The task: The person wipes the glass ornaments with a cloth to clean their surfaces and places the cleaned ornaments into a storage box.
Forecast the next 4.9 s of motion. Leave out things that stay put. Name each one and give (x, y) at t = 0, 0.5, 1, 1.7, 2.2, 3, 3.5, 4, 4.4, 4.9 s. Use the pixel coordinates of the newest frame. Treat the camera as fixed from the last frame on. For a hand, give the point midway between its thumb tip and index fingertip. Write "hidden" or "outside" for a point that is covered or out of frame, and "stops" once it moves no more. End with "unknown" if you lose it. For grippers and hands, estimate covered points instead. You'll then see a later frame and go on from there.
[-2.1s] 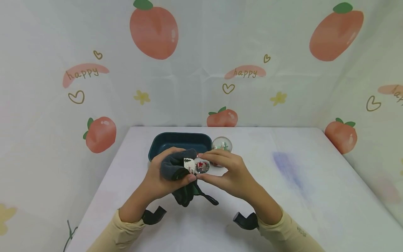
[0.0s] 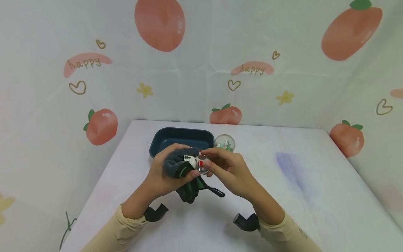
dark gray-green cleaning cloth: (179, 168) (177, 165) (179, 166) (177, 159) (166, 153) (163, 152) (161, 152) (162, 151) (164, 152) (166, 153)
small snow globe with white base: (197, 163) (197, 162) (197, 161) (212, 136) (201, 136) (194, 142) (194, 144) (196, 145) stops
left hand: (193, 163) (190, 160) (193, 162) (185, 157) (173, 150) (170, 148) (169, 148) (170, 148) (172, 149) (174, 150)
right hand: (201, 161) (199, 166) (199, 162) (215, 137) (199, 135) (191, 139) (192, 142) (195, 143) (197, 142) (207, 135)

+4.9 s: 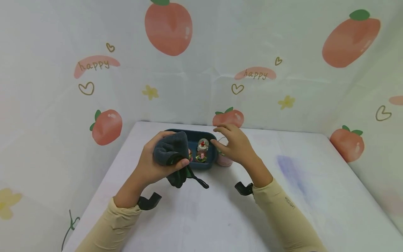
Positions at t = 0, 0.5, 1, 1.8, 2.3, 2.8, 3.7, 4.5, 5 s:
large snow globe with pink base: (225, 152) (225, 152) (225, 152) (228, 149) (229, 149) (235, 140) (252, 134) (207, 152) (210, 153)
right hand: (211, 136) (230, 141) (227, 151) (223, 156) (224, 156) (229, 148) (221, 152) (204, 163) (204, 164)

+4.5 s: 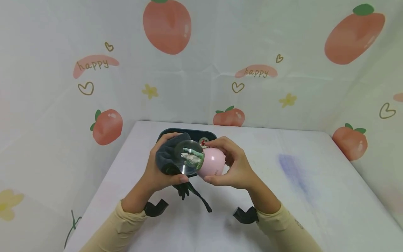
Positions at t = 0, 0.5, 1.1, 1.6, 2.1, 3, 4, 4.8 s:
left hand: (183, 155) (185, 154) (185, 155) (188, 156) (188, 155) (189, 156) (189, 159) (191, 160)

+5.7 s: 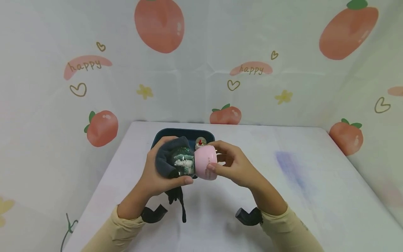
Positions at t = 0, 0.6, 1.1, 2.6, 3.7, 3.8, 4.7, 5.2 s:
large snow globe with pink base: (194, 162) (190, 162) (192, 161) (219, 143) (214, 156) (210, 158) (197, 159) (198, 162)
left hand: (186, 161) (183, 155) (181, 157) (173, 152) (181, 154) (181, 154) (184, 156) (187, 156)
right hand: (202, 159) (200, 168) (202, 155) (216, 148) (213, 150) (210, 153) (199, 152) (199, 156)

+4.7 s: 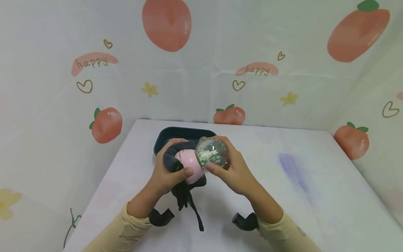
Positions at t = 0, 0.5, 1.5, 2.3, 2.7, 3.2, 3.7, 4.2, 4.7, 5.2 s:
right hand: (204, 152) (203, 156) (205, 152) (201, 158) (200, 163) (202, 157) (200, 155) (201, 163) (202, 151) (201, 161)

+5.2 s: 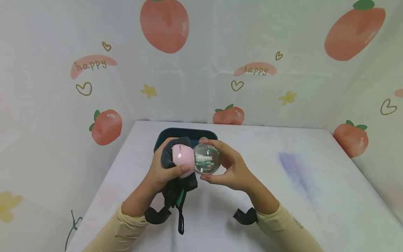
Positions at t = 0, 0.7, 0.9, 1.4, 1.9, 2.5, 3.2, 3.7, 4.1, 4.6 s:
dark gray-green cleaning cloth: (169, 162) (166, 154) (157, 151) (150, 149) (149, 150) (147, 149) (149, 148) (158, 149) (168, 153) (176, 157)
large snow globe with pink base: (196, 160) (213, 137) (208, 130) (184, 129) (172, 134) (170, 137) (169, 137) (177, 136) stops
left hand: (186, 152) (170, 143) (161, 140) (154, 140) (154, 140) (153, 141) (155, 141) (165, 143) (178, 151) (188, 157)
right hand: (201, 161) (220, 137) (216, 129) (183, 125) (168, 130) (166, 134) (166, 134) (181, 137) (208, 142) (231, 147)

